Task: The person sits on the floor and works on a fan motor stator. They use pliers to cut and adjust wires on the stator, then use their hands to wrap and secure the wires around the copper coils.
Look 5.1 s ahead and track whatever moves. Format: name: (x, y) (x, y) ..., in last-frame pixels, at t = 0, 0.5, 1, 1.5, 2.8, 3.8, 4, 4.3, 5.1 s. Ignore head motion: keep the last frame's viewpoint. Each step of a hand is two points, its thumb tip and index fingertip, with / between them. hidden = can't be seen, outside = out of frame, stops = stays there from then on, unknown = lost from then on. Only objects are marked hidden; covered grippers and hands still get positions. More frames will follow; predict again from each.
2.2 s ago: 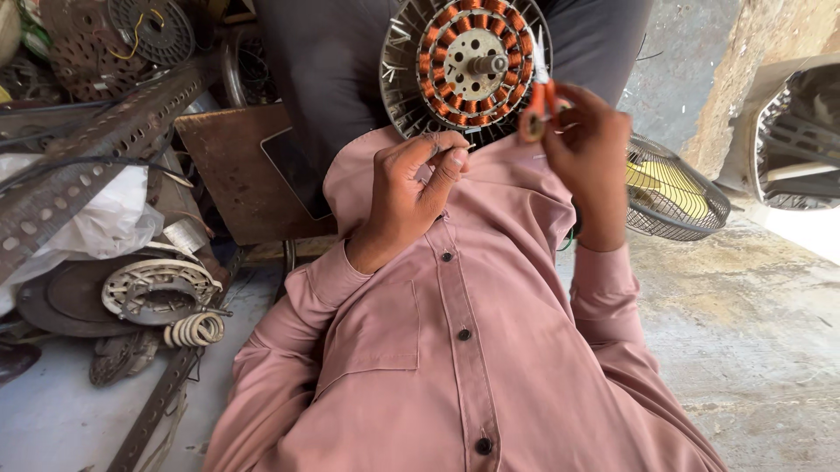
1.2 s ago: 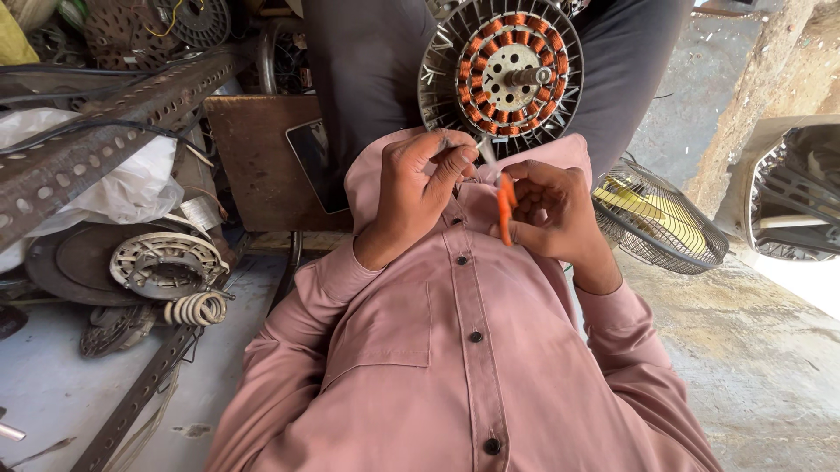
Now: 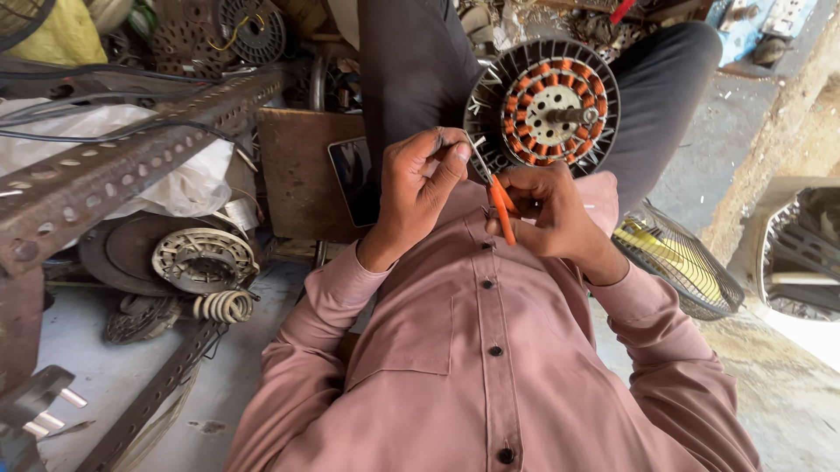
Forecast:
orange-handled scissors: (495, 193) (486, 189) (494, 193) (623, 141) (564, 158) stops
copper-wound stator with pale hub: (554, 114) (554, 114) (554, 114) (554, 114) (554, 114) (541, 97) (540, 101) (539, 105) (538, 108)
small thin wire piece: (457, 143) (444, 135) (450, 139) (485, 141) (577, 150) (574, 124) stops
left hand: (466, 146)/(471, 146) (453, 141)/(459, 145) (457, 144)/(465, 148) (484, 139)/(488, 159) (564, 136)/(559, 127) (552, 122)/(556, 108) (549, 125)/(554, 112) (548, 128)/(553, 113) (546, 132)/(553, 115)
right hand: (486, 224)/(497, 210) (480, 222)/(498, 211) (489, 230)/(506, 213) (611, 161)/(626, 152) (590, 152)/(592, 150) (577, 126)/(581, 124) stops

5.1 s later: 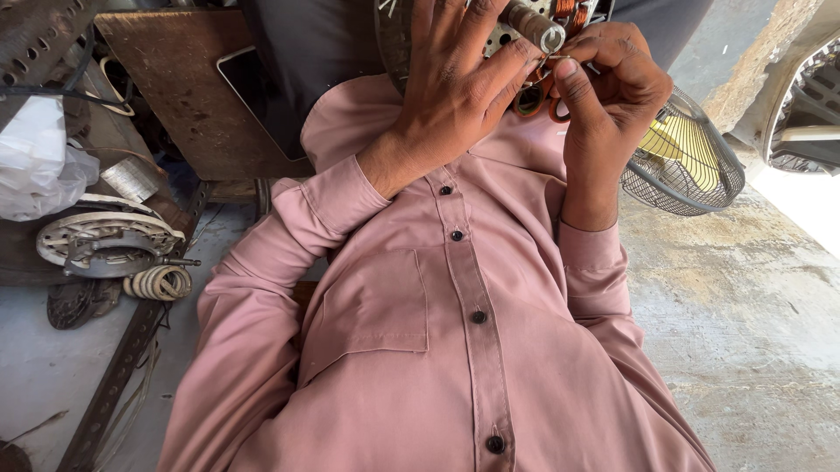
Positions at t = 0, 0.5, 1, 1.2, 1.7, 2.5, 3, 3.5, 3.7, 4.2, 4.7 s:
copper-wound stator with pale hub: (514, 20) (509, 22) (513, 26) (515, 25) (517, 24) (523, 19) (519, 14) (486, 22) (532, 45) (565, 31) (525, 16)
left hand: (523, 64)/(534, 39) (504, 65)/(518, 34) (524, 69)/(529, 39) (530, 69)/(536, 40) (527, 65)/(535, 40) (530, 59)/(526, 23) outside outside (466, 2)/outside (531, 37)/outside outside
right hand: (559, 59)/(566, 55) (543, 61)/(559, 57) (545, 63)/(563, 48) (546, 59)/(557, 45) (555, 51)/(557, 43) (562, 82)/(574, 65) (716, 146)/(729, 148) (627, 150)/(642, 154) (654, 130)/(669, 136) (629, 100)/(649, 91) (555, 73)/(567, 64)

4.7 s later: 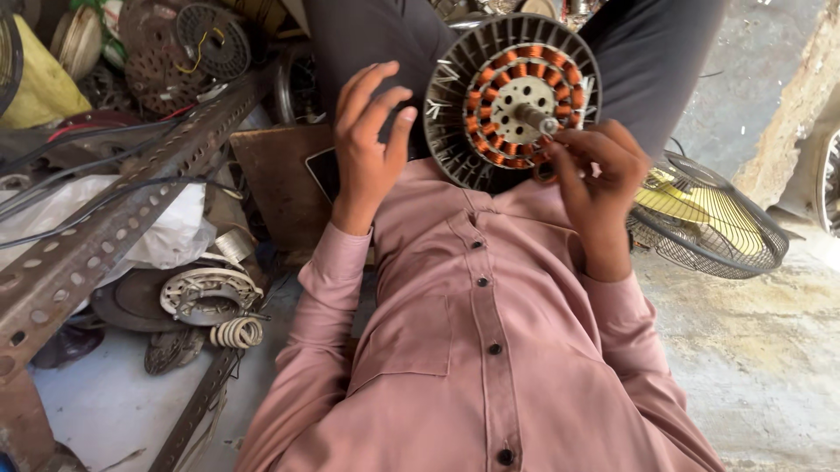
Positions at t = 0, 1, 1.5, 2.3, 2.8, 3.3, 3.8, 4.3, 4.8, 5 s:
copper-wound stator with pale hub: (524, 106) outside outside hidden hidden hidden hidden hidden hidden hidden
copper-wound stator with dark hub: hidden outside outside (495, 85) (505, 129) (511, 121) (505, 124) (497, 108) stops
round black ribbed motor housing: (512, 102) (489, 139) (489, 125) (473, 123) (505, 117) (489, 111) stops
left hand: (410, 104)/(405, 95) (407, 116)/(401, 91) (409, 104)/(404, 83) (410, 77)/(407, 69) (431, 131)/(424, 120) (489, 207)/(479, 196) (520, 141)/(516, 114) (512, 171)/(517, 151) (483, 154)/(482, 149) (499, 160)/(502, 155)
right hand: (552, 141)/(559, 134) outside unknown

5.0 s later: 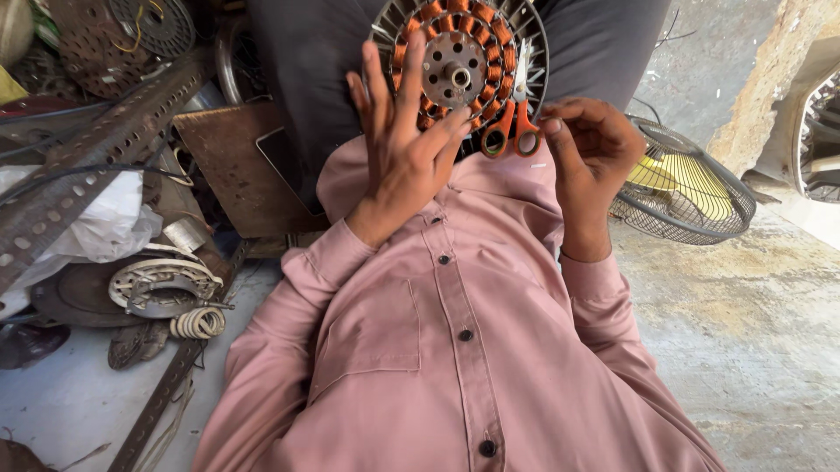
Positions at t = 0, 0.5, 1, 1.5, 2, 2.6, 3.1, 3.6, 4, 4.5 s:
left hand: (465, 124)/(468, 119) (471, 112)/(476, 102) (432, 125)/(428, 118) (461, 127)/(447, 110) (471, 126)/(467, 123) (472, 127)/(471, 119) (470, 127)/(468, 116) stops
right hand: (549, 117)/(556, 112) (512, 104)/(516, 99) (529, 114)/(533, 109) (525, 128)/(530, 122) (502, 126)/(506, 119) (497, 129)/(501, 123) (492, 128)/(495, 121) stops

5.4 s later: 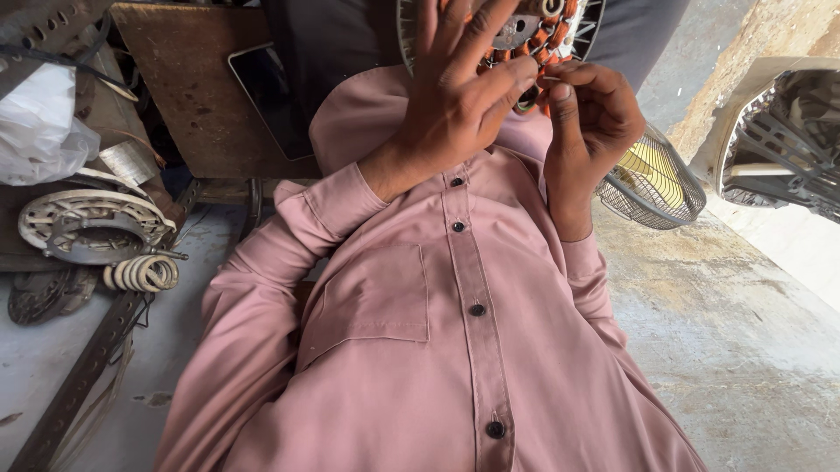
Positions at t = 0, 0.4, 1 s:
left hand: (521, 83)/(532, 58) (508, 77)/(514, 65) (509, 76)/(516, 66)

